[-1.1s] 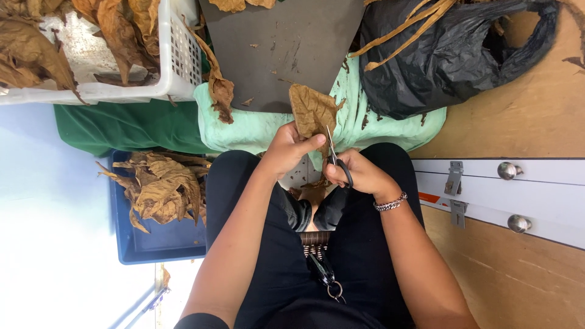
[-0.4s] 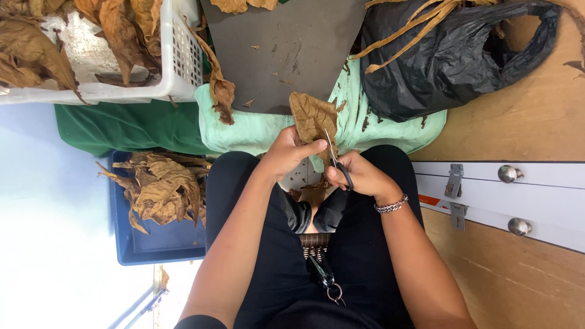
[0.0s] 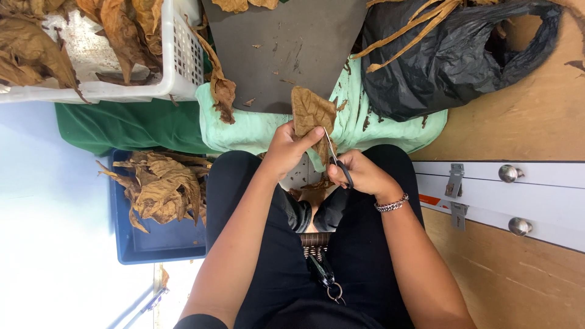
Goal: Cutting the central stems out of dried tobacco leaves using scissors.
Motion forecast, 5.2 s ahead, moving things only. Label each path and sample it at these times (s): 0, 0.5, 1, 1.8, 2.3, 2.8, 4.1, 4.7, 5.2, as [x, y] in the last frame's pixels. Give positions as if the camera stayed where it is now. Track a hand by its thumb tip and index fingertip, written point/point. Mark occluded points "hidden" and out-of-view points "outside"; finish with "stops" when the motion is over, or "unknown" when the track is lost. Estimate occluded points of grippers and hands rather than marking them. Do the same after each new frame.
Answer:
dried brown tobacco leaf: [314, 114] [315, 115] [316, 121] [327, 118] [327, 120] [328, 122] [328, 127] stops
left hand: [323, 130]/[321, 122] [324, 133]/[324, 127] [327, 137]/[324, 139] [322, 130]/[324, 134] [325, 130]/[326, 139] [327, 134]/[327, 140] [320, 129]/[326, 130] stops
right hand: [324, 167]/[342, 187] [321, 170]/[340, 187] [322, 170]/[340, 188] [320, 169]/[340, 186] [321, 164]/[338, 185] [325, 160]/[338, 184] [328, 159]/[340, 184] [329, 157]/[333, 182] [330, 157]/[332, 181]

